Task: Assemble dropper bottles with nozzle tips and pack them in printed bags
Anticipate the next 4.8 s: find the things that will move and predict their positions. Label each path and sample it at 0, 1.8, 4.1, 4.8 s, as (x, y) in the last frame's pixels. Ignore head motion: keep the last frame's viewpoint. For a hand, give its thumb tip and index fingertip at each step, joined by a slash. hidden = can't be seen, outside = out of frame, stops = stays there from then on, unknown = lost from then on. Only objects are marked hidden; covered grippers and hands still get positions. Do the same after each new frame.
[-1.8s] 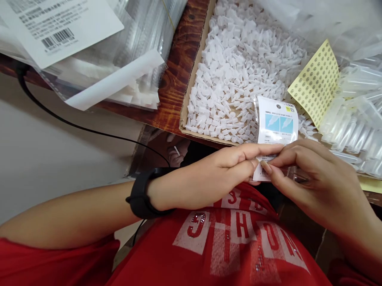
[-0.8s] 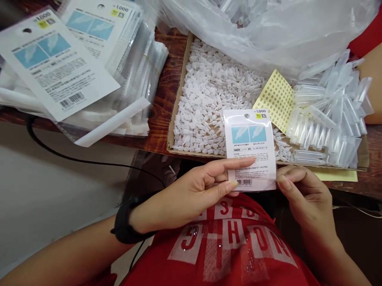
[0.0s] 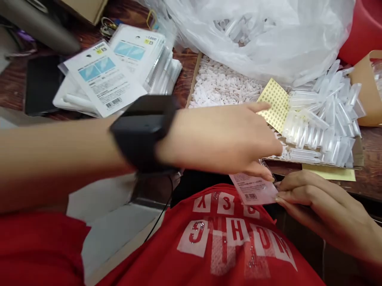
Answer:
printed packaging bag: (254, 184) (267, 165) hidden hidden
right hand: (282, 205)/(279, 208) (298, 182)/(300, 190) (281, 164)/(277, 154) (246, 132)/(227, 128)

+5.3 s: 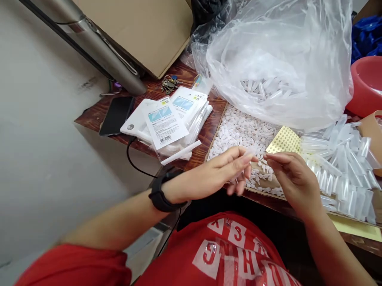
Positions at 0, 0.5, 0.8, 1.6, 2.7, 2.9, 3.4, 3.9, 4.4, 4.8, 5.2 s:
translucent dropper bottle: (244, 163) (252, 163) (255, 162) (267, 172) (280, 157) (274, 157) (260, 157) (245, 157) (240, 164) (251, 175) (259, 187)
translucent dropper bottle: hidden hidden hidden hidden hidden hidden hidden (258, 151) (253, 163) hidden hidden
yellow sticker sheet: (285, 143) (285, 143) (285, 143) (285, 143) (285, 143) (285, 143) (283, 145) (278, 149) stops
small white nozzle tip: (265, 157) (283, 168) (283, 164) (288, 175) (288, 157) hidden hidden hidden hidden hidden hidden
left hand: (256, 155)/(258, 165) (257, 157)/(251, 160) (259, 158)/(253, 161) (261, 168)/(268, 167) (287, 162)/(287, 163) (293, 155)/(299, 163) (283, 162)/(287, 161) (265, 152)/(267, 155) (260, 165)/(258, 174) (257, 176)/(264, 174) (258, 192)/(271, 185)
right hand: (271, 165)/(265, 158) (285, 165)/(295, 166) (288, 160)/(304, 156) (288, 173)/(296, 180) (294, 184)/(296, 183) (276, 194)/(265, 190) (279, 185)/(270, 180) (258, 177)/(255, 177) (264, 172)/(256, 163) (279, 181)/(281, 168) (280, 196)/(276, 178)

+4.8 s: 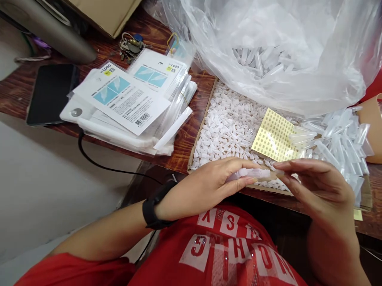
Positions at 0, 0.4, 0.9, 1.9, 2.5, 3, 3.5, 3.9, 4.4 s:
translucent dropper bottle: (249, 174) (259, 188) (270, 192) (276, 186) (280, 204) (285, 213) (280, 219) (279, 220) (279, 224)
translucent dropper bottle: hidden hidden hidden (286, 192) (292, 212) (292, 222) hidden hidden hidden
small white nozzle tip: hidden hidden hidden (285, 176) (292, 198) (304, 212) hidden hidden hidden
clear bottle cap: hidden hidden hidden hidden hidden (333, 208) (303, 224) (300, 223) (299, 229)
left hand: (258, 177)/(264, 171) (259, 195)/(273, 185) (272, 201)/(281, 191) (304, 199)/(281, 200) (310, 221)/(283, 226) (322, 251)/(278, 232) (300, 240)/(271, 233) (301, 245)/(269, 234) (293, 249)/(266, 239)
right hand: (280, 178)/(286, 166) (283, 196)/(283, 181) (284, 197)/(285, 191) outside outside/(373, 119) (337, 210)/(350, 213) (303, 228)/(297, 219) (299, 228)/(295, 220) (294, 234)/(290, 217)

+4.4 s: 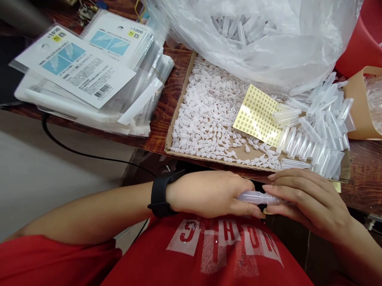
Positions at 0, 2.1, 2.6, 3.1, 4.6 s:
translucent dropper bottle: (255, 197) hidden hidden (235, 178) (261, 210)
translucent dropper bottle: hidden hidden hidden (248, 179) (264, 195)
clear bottle cap: (273, 199) hidden hidden hidden (273, 218)
right hand: (269, 204)/(265, 189) (356, 113)/(358, 109) (345, 110)/(347, 108) outside (269, 203)/(269, 195)

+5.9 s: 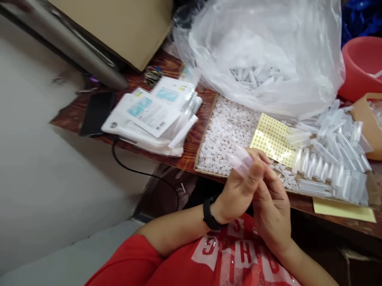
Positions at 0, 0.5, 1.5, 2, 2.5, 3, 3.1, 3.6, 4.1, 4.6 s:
printed packaging bag: (149, 113) (149, 113) (211, 132) (232, 133) (233, 136) (240, 138) (248, 150) (240, 144) (238, 140) (250, 138)
translucent dropper bottle: (236, 164) (266, 168) (272, 168) (286, 188) (294, 190) (277, 193) (282, 195) (288, 198) (281, 191) (282, 188)
translucent dropper bottle: (244, 156) (279, 164) (275, 160) (294, 183) (301, 186) (285, 188) (290, 191) (296, 194) (289, 187) (290, 186)
left hand: (252, 165)/(271, 166) (168, 144)/(141, 122) (183, 109)/(189, 102) (220, 112)/(212, 91) (217, 112)/(210, 94) (227, 120)/(227, 107) (238, 129)/(231, 110) (229, 126)/(228, 118) (227, 128)/(225, 114) (271, 158)/(260, 131)
right hand: (257, 184)/(254, 166) (276, 173)/(279, 163) (278, 175)/(285, 165) (298, 194)/(301, 187) (304, 199)/(307, 192) (291, 201)/(296, 191) (288, 200)/(294, 189) (304, 215)/(315, 206) (296, 201)/(301, 190) (280, 193)/(288, 182)

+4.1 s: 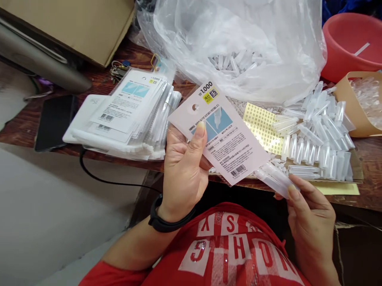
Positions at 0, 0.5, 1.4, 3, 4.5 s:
printed packaging bag: (220, 133) (236, 131) (243, 164) (238, 158) (251, 154)
left hand: (204, 121)/(198, 105) (255, 149)/(242, 122) (258, 168)/(263, 158) (254, 171)/(259, 159) (253, 176)/(264, 162)
right hand: (286, 189)/(291, 177) (270, 183)/(277, 172) unknown

